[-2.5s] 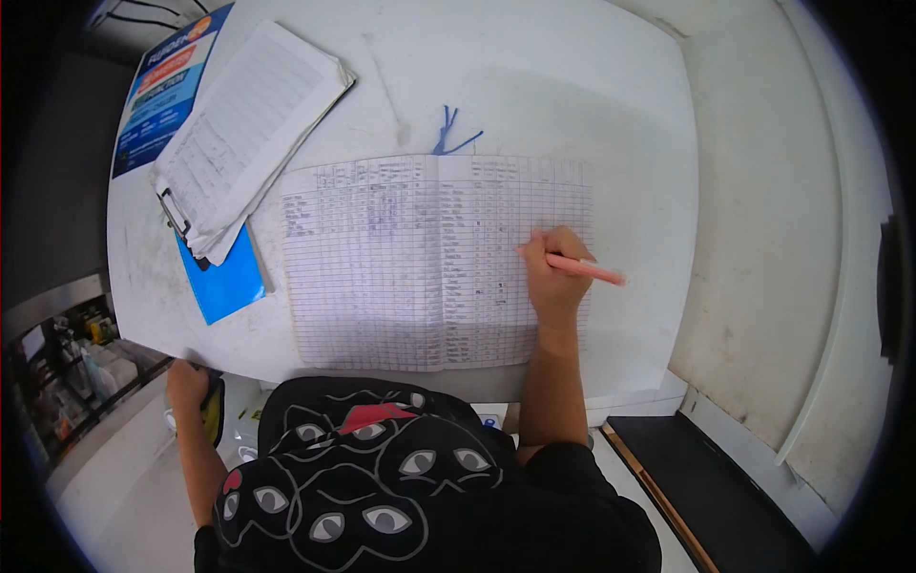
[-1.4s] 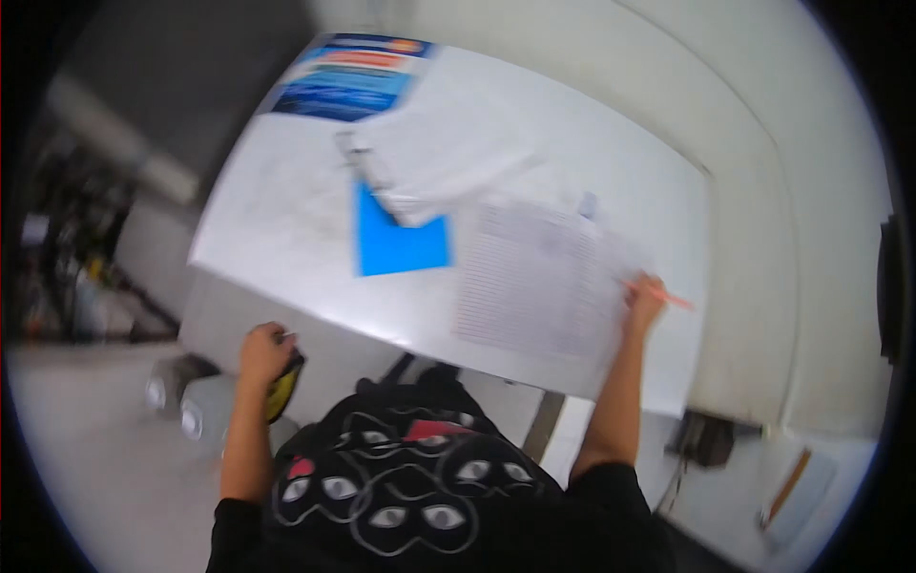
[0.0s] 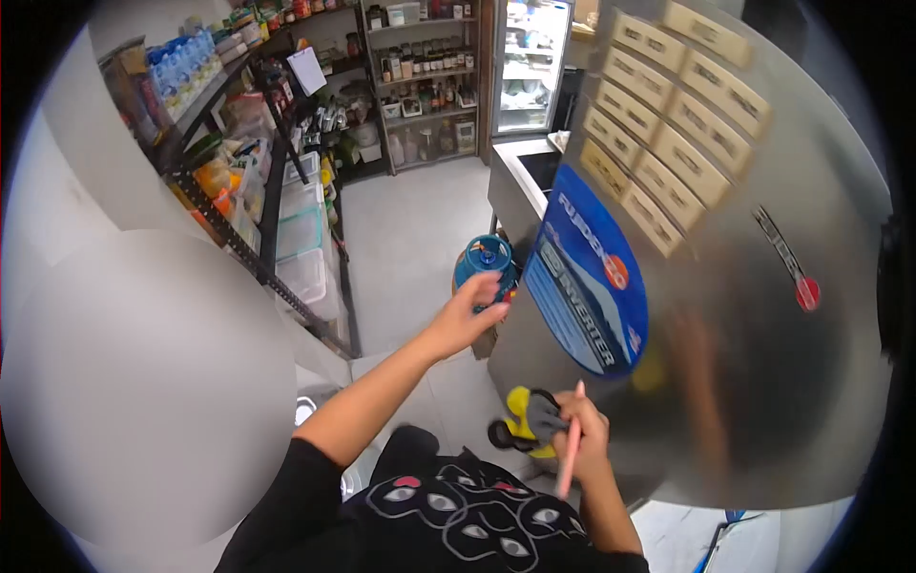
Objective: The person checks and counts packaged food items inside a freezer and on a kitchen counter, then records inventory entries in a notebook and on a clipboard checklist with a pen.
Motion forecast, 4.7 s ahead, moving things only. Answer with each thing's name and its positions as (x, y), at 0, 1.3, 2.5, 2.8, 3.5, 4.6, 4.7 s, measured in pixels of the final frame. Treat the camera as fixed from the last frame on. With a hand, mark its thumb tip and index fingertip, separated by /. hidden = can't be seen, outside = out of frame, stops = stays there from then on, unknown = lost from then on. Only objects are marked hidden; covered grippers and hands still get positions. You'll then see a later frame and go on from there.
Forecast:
pink pen: (571, 441) hidden hidden hidden (397, 362) (441, 427) (459, 423)
yellow and gray cloth: (530, 421) (354, 498) (386, 555) (402, 425) (413, 365) (439, 409) (447, 413)
steel upright freezer door: (687, 286) outside (521, 361) stops
left hand: (505, 301)/(501, 272) (440, 325)/(437, 323) (495, 361)/(497, 360) (521, 355)/(531, 359) (540, 344)/(557, 346) (445, 215)/(445, 215) (407, 220)/(405, 220)
right hand: (563, 429)/(569, 416) (390, 548)/(401, 542) (377, 561)/(374, 568) (391, 434)/(390, 439) (404, 367)/(402, 374) (438, 423)/(441, 429) (455, 417)/(460, 421)

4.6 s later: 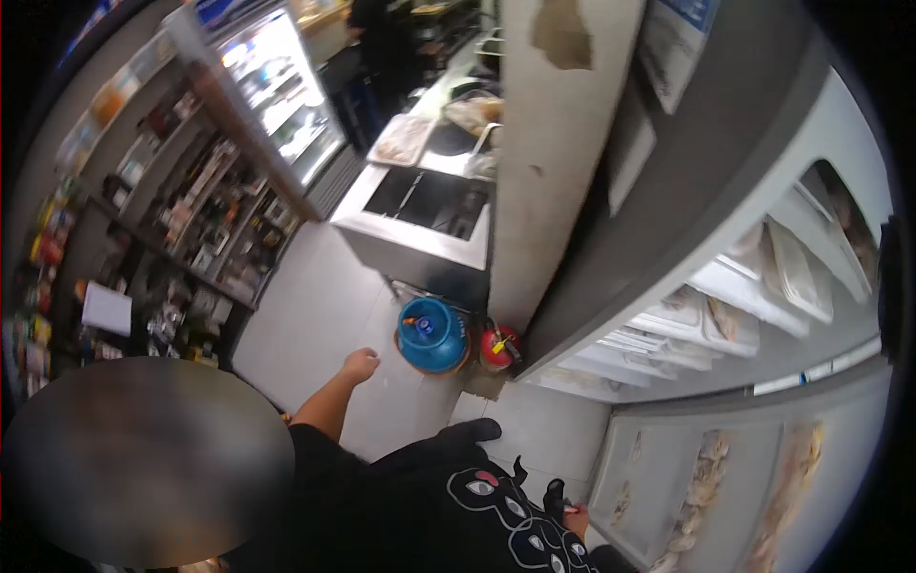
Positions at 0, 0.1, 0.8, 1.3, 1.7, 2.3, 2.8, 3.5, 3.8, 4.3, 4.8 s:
pink pen: (571, 509) (578, 493) (560, 451) (395, 368) (274, 286) (292, 182) (331, 186) (337, 214) (336, 223) stops
yellow and gray cloth: (554, 500) (562, 496) (545, 463) (375, 343) (257, 280) (280, 174) (336, 177) (354, 212) (352, 226) stops
large knotted bag of food pieces: hidden hidden (504, 141) (504, 141) (504, 141) (504, 141) (504, 141) (504, 141) (504, 141) (507, 147) (513, 121)
left hand: (380, 364)/(376, 360) (350, 400)/(345, 398) (327, 438)/(326, 438) (281, 348)/(281, 349) (277, 299)/(283, 291) (260, 178)/(266, 173) (311, 128)/(317, 127) (412, 107)/(417, 106) (462, 106)/(467, 105) (509, 136)/(516, 137) (518, 105)/(525, 108)
right hand: (566, 509)/(572, 509) (572, 493)/(577, 491) (556, 455)/(554, 451) (384, 343)/(386, 332) (268, 283)/(275, 275) (289, 181)/(295, 174) (339, 178)/(338, 181) (344, 217)/(341, 218) (339, 226)/(336, 227) stops

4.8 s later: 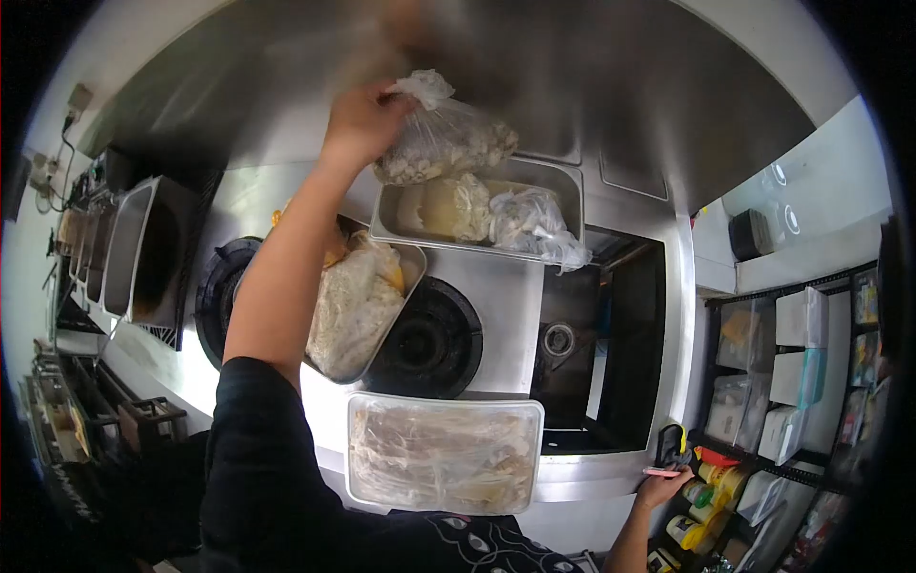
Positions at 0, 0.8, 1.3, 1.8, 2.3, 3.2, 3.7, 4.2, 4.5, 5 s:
large knotted bag of food pieces: (441, 139) (469, 211) (469, 211) (469, 211) (469, 211) (469, 211) (482, 207) (501, 201) (483, 193) (538, 234)
whitish plastic bag of food: (532, 225) (532, 225) (533, 194) (537, 201) (547, 218) stops
left hand: (413, 104)/(409, 96) (519, 217)/(564, 206) (513, 156)/(525, 154) (522, 158)/(527, 154) (530, 198)/(510, 193) (492, 186)/(491, 188) (476, 222)/(451, 204) (502, 166)/(497, 154) (477, 120)/(463, 113) (526, 149)/(526, 129)

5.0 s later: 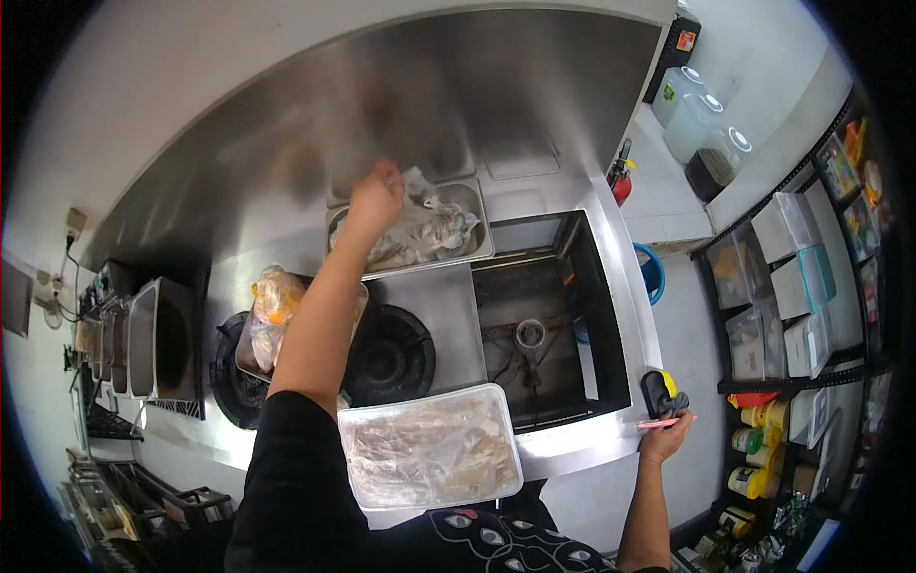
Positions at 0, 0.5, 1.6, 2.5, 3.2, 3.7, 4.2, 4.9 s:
yellow and gray cloth: (663, 394) (663, 393) (662, 394) (663, 394) (659, 391) hidden hidden (237, 546)
small clear bag of pale food: hidden hidden (401, 222) (399, 225) (378, 259) (241, 460) hidden hidden
left hand: (398, 181)/(394, 166) (400, 236)/(393, 224) (415, 200)/(401, 183) (405, 193)/(403, 191) (391, 270)/(382, 258) (268, 464)/(240, 456) unknown
right hand: (670, 411)/(678, 412) (670, 411)/(678, 413) (670, 412)/(679, 412) (671, 412)/(679, 413) (669, 410)/(677, 408) (696, 415)/(700, 407) unknown

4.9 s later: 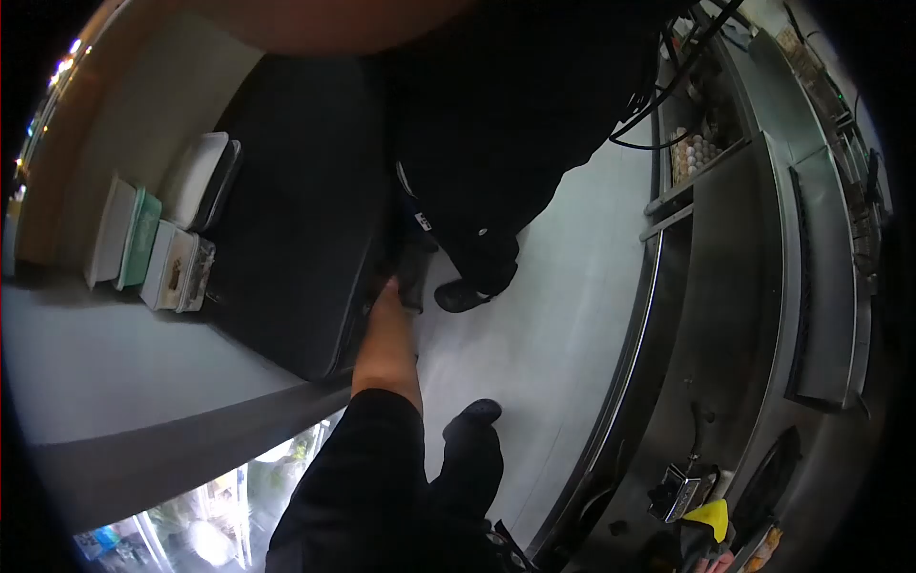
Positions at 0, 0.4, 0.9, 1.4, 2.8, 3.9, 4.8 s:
yellow and gray cloth: (701, 527) outside outside outside hidden hidden hidden
left hand: (382, 255)/(373, 251) (438, 350)/(429, 341) outside outside unknown
right hand: (696, 561)/(713, 552) outside unknown

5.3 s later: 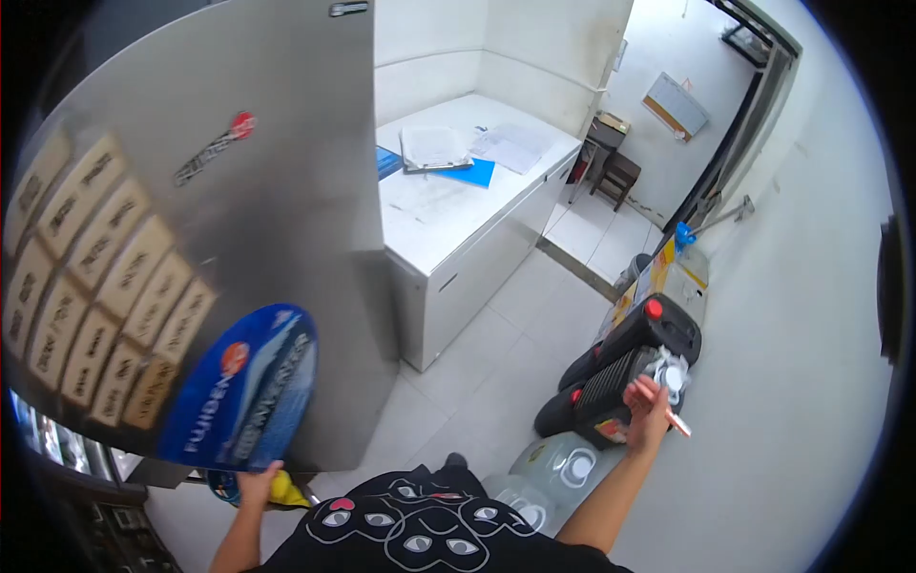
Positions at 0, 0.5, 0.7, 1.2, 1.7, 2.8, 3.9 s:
pink pen: (663, 408) (650, 276) (621, 223) (593, 149) (560, 115) (528, 124) (527, 124)
yellow and gray cloth: (286, 490) (287, 492) (305, 477) (418, 348) (516, 296) (557, 268) (551, 252)
steel upright freezer door: (229, 258) (210, 274) (198, 302) stops
left hand: (280, 468)/(258, 450) (257, 459)/(244, 463) (290, 446)/(283, 459) (420, 331)/(414, 342) (506, 287)/(504, 299) (542, 262)/(542, 275) (534, 248)/(533, 258)
right hand: (668, 386)/(642, 379) (645, 260)/(629, 268) (614, 211)/(602, 221) (590, 141)/(583, 151) (556, 110)/(554, 120) (517, 125)/(524, 127) (517, 126)/(523, 127)

